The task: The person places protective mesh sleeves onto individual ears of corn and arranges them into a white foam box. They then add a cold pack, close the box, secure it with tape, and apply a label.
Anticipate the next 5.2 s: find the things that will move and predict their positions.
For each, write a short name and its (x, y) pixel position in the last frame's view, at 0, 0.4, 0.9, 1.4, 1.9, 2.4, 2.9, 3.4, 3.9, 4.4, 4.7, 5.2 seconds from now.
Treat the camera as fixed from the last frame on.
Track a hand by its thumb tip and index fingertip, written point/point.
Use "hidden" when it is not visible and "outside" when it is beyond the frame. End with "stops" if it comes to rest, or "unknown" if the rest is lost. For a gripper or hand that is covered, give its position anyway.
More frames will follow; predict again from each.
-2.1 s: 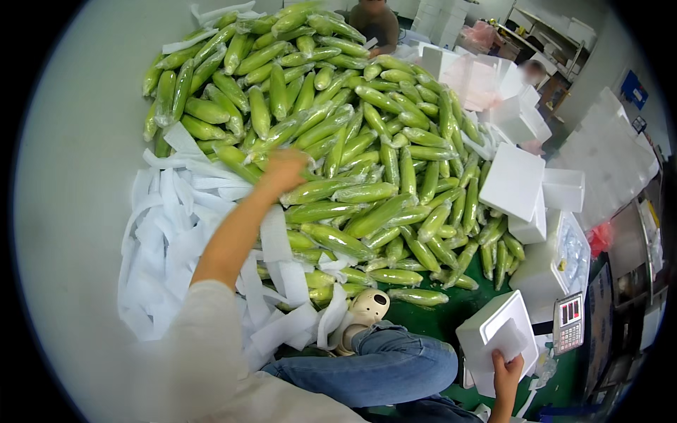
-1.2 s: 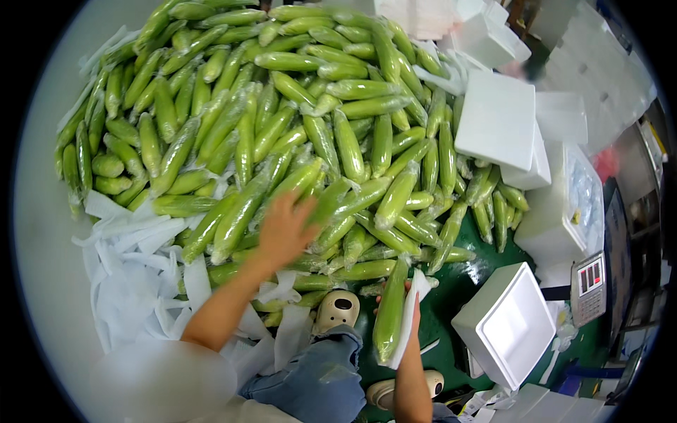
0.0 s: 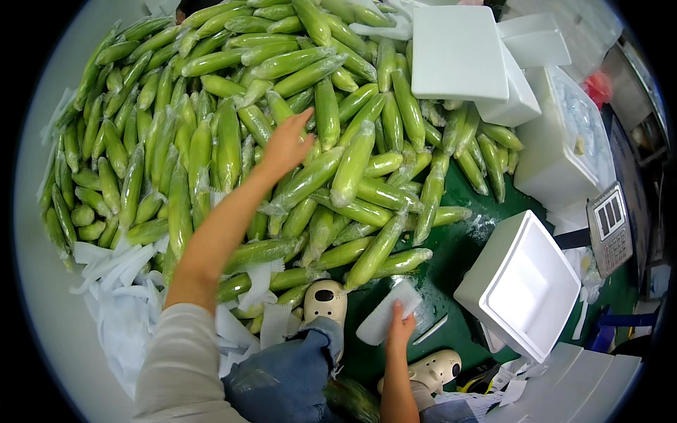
white foam mesh sleeve: (387, 313) (419, 334) (395, 355) (380, 378) (391, 313) (378, 363) (407, 324) (401, 345) (513, 286) (518, 298) stops
white foam mesh sleeve: hidden hidden hidden hidden hidden hidden hidden hidden hidden (266, 290) (395, 295) (420, 334)
plastic-wrapped ear of corn: (327, 111) (328, 116) (415, 289) (402, 293) (413, 278) (395, 306) (407, 321) (401, 345) (513, 286) (517, 296) stops
plastic-wrapped ear of corn: (376, 252) (376, 252) (376, 252) (376, 252) (376, 252) (376, 252) (376, 252) (376, 252) (376, 252) (376, 252) (376, 252) (413, 264)
left hand: (312, 141)/(310, 109) (334, 142)/(316, 121) (388, 311)/(403, 295) (376, 348)/(377, 344) (376, 293)/(393, 271) (370, 333)/(383, 319) (412, 294)/(407, 299) (404, 303)/(413, 290) (483, 291)/(501, 286) (261, 295)/(266, 268) (366, 325)/(382, 299) (385, 292)/(411, 280)
right hand: (398, 304)/(394, 303) (429, 331)/(428, 327) (415, 342)/(437, 328) (385, 347)/(382, 347) (387, 299)/(404, 284) (384, 341)/(387, 328) (425, 313)/(420, 308) (412, 321)/(401, 310) (515, 302)/(525, 276) (428, 333)/(431, 312) (394, 288)/(400, 279) (436, 337)/(448, 322)

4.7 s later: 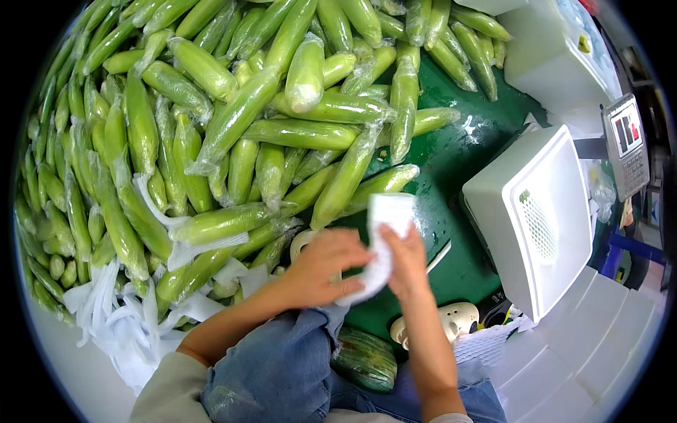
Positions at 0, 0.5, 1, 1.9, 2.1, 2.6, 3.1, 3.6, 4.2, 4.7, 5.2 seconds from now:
white foam mesh sleeve: (381, 243) (427, 287) (390, 313) (405, 296) (399, 278) (378, 282) (595, 205) (529, 224) (540, 226) stops
white foam mesh sleeve: hidden hidden hidden hidden hidden hidden hidden hidden (367, 222) (387, 132) (358, 307)
plastic-wrapped ear of corn: (347, 178) (401, 188) (368, 190) (390, 232) (381, 254) (371, 280) (595, 204) (529, 224) (539, 224) stops
plastic-wrapped ear of corn: hidden hidden hidden hidden hidden hidden hidden hidden hidden (303, 94) (294, 82)
left hand: (354, 282)/(368, 247) (374, 228)/(402, 209) (404, 269)/(408, 252) (368, 236)/(376, 211) (358, 248)/(365, 236) (355, 222)/(365, 218) (244, 259)/(251, 247) (237, 247)/(239, 239) (260, 127)/(250, 82) (273, 71)/(286, 51) (350, 247)/(349, 236)
right hand: (381, 227)/(387, 212) (443, 280)/(456, 257) (404, 268)/(409, 254) (403, 231)/(401, 220) (399, 252)/(395, 247) (374, 233)/(374, 223) (584, 234)/(604, 207) (520, 227)/(527, 200) (367, 199)/(374, 178) (390, 87)/(397, 78) (358, 267)/(363, 228)

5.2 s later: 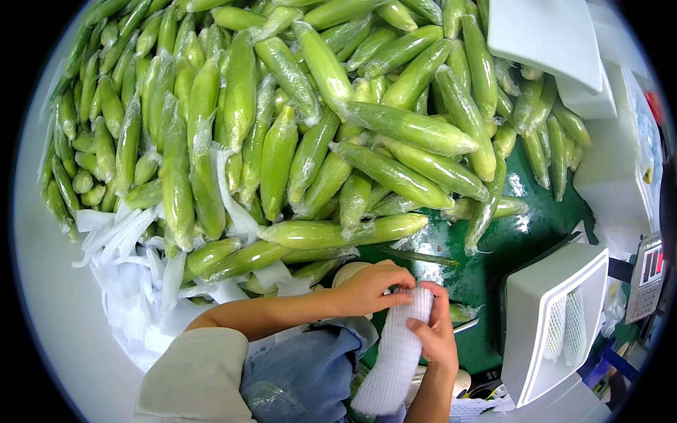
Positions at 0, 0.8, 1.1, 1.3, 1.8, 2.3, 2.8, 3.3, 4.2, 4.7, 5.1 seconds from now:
white foam mesh sleeve: (574, 328) (574, 328) (574, 328) (574, 328) (574, 328) (574, 328) (574, 328) (574, 328) (567, 300) (572, 323) (572, 323)
white foam mesh sleeve: (394, 351) (264, 227) (241, 235) (231, 247) (403, 333) (384, 290) (444, 349) (547, 336) (542, 353) stops
plastic-wrapped ear of corn: (574, 326) (574, 326) (574, 326) (574, 326) (574, 326) (574, 326) (574, 326) (574, 326) (567, 296) (572, 318) (572, 318)
plastic-wrapped ear of corn: (278, 159) (278, 159) (283, 152) (273, 151) (415, 309) (385, 291) (451, 341) (548, 336) (543, 350) stops
plastic-wrapped ear of corn: hidden hidden hidden hidden hidden hidden hidden hidden hidden (184, 182) (179, 164)
left hand: (407, 298)/(410, 287) (270, 213)/(266, 197) (249, 201)/(257, 174) (268, 192)/(276, 162) (426, 289)/(426, 288) (416, 257)/(411, 262) (480, 292)/(482, 279) (566, 318)/(574, 310) (543, 330)/(559, 332) (280, 321)/(283, 315) (194, 201)/(157, 173)
right hand: (408, 317)/(425, 285) (297, 226)/(292, 203) (274, 208)/(276, 172) (284, 204)/(286, 172) (435, 313)/(429, 303) (431, 281)/(421, 279) (487, 323)/(468, 301) (536, 345)/(553, 324) (563, 332)/(575, 312) (524, 357)/(524, 350) (382, 373)/(382, 365)

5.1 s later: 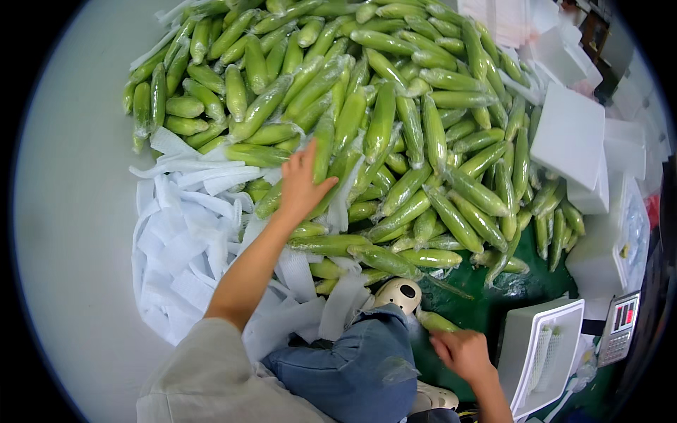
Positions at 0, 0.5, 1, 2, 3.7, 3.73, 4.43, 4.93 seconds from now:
white foam mesh sleeve: hidden (415, 213) (415, 213) (407, 226) (416, 330) (417, 326) (436, 310) (551, 353)
plastic-wrapped ear of corn: (323, 146) (410, 261) (462, 261) (443, 355) (454, 295) (452, 296) (428, 310) (550, 351)
left hand: (327, 178)/(313, 141) (394, 265)/(401, 250) (399, 150)/(412, 128) (385, 220)/(402, 220) (438, 298)/(449, 293) (441, 297)/(450, 295) (467, 281)/(475, 281) (454, 309)/(462, 301)
right hand: (436, 343)/(436, 337) (407, 252)/(420, 246) (461, 267)/(464, 255) (422, 362)/(441, 360) (445, 318)/(456, 304) (448, 318)/(455, 306) (467, 304)/(467, 298) (539, 379)/(563, 361)

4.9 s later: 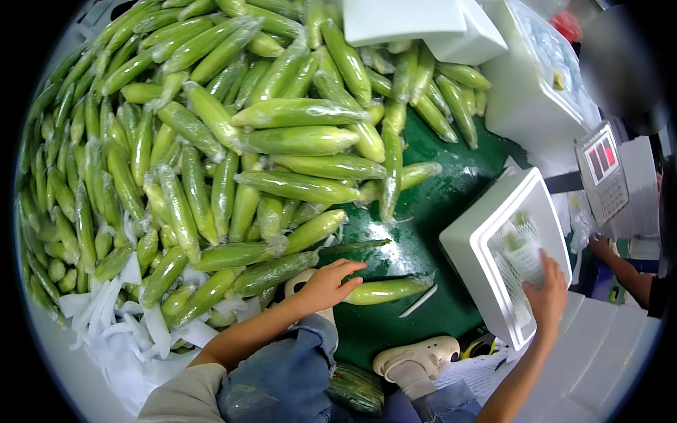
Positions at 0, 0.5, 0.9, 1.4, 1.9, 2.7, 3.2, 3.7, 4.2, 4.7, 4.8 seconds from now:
white foam mesh sleeve: (526, 257) (527, 275) (527, 275) (527, 275) (527, 275) (527, 275) (527, 275) (527, 275) (527, 275) (529, 296) (517, 303)
white foam mesh sleeve: hidden hidden (248, 318) (260, 330) (314, 284) (324, 134) (337, 285) (354, 270) (402, 328) (547, 346) (546, 347)
plastic-wrapped ear of corn: (524, 252) (524, 272) (524, 272) (524, 272) (524, 272) (524, 272) (524, 272) (524, 272) (524, 272) (527, 295) (515, 301)
plastic-wrapped ear of corn: (298, 141) (298, 141) (298, 141) (298, 141) (298, 141) (322, 145) (336, 293) (353, 265) (395, 343) (538, 350) (537, 351)
left hand: (361, 282)/(367, 265) (243, 327)/(245, 317) (253, 327)/(248, 310) (258, 317)/(261, 309) (317, 226)/(308, 215) (300, 132)/(294, 112) (323, 275)/(337, 271) (344, 264)/(345, 262) (405, 283)/(403, 257) (512, 299)/(538, 287) (503, 301)/(529, 293)
right hand: (528, 291)/(549, 257) (335, 330)/(333, 322) (315, 311)/(314, 305) (265, 324)/(270, 321) (313, 250)/(318, 209) (345, 127)/(358, 111) (352, 295)/(353, 284) (373, 271)/(370, 269) (443, 292)/(415, 280) (558, 355)/(545, 330) (552, 356)/(540, 330)

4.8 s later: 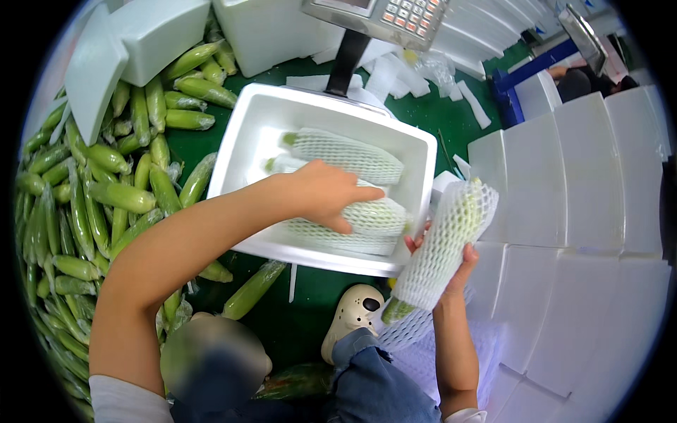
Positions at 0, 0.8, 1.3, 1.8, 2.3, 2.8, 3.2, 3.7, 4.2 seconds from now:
white foam mesh sleeve: (370, 215) (296, 194) (307, 212) stops
white foam mesh sleeve: (446, 243) (302, 140) (305, 166) stops
white foam mesh sleeve: hidden hidden hidden hidden hidden hidden hidden (173, 362) (182, 377)
plastic-wrapped ear of corn: (367, 215) (292, 194) (302, 210) stops
plastic-wrapped ear of corn: (440, 254) (302, 142) (301, 164) stops
plastic-wrapped ear of corn: (137, 240) (137, 240) (137, 240) (137, 240) (132, 216) (119, 282) hidden hidden hidden
left hand: (344, 228)/(379, 193) (361, 265)/(366, 196) (229, 342)/(230, 327) (199, 307)/(194, 296) (133, 321)/(123, 309) (132, 314)/(105, 297) (208, 369)/(199, 361) (154, 349)/(152, 347) (130, 324)/(133, 326)
right hand: (473, 245)/(434, 221) (334, 166)/(332, 115) (343, 178)/(332, 139) (190, 306)/(174, 294) (143, 250)/(124, 214) (202, 306)/(188, 281) (207, 332)/(203, 323) (169, 338)/(166, 325) (151, 327)/(150, 326)

